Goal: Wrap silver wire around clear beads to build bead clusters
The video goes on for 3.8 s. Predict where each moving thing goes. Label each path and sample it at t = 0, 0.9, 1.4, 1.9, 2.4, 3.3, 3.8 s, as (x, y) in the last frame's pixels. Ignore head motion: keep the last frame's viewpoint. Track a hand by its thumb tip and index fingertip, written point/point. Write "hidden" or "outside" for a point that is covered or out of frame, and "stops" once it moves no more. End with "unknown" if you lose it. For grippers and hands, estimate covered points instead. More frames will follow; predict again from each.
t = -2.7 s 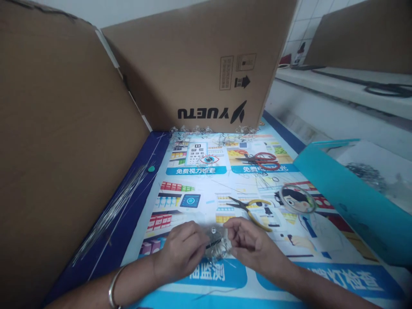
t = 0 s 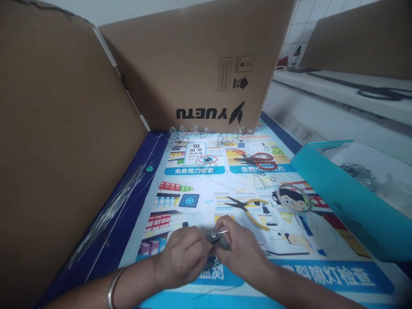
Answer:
left hand: (206, 247)/(210, 250) (199, 243)/(203, 250) (200, 242)/(203, 249) stops
right hand: (220, 248)/(219, 236) (224, 269)/(210, 236) (232, 262)/(219, 233) (232, 263)/(218, 234) (224, 259)/(214, 239) (225, 254)/(214, 239) (226, 250)/(213, 239)

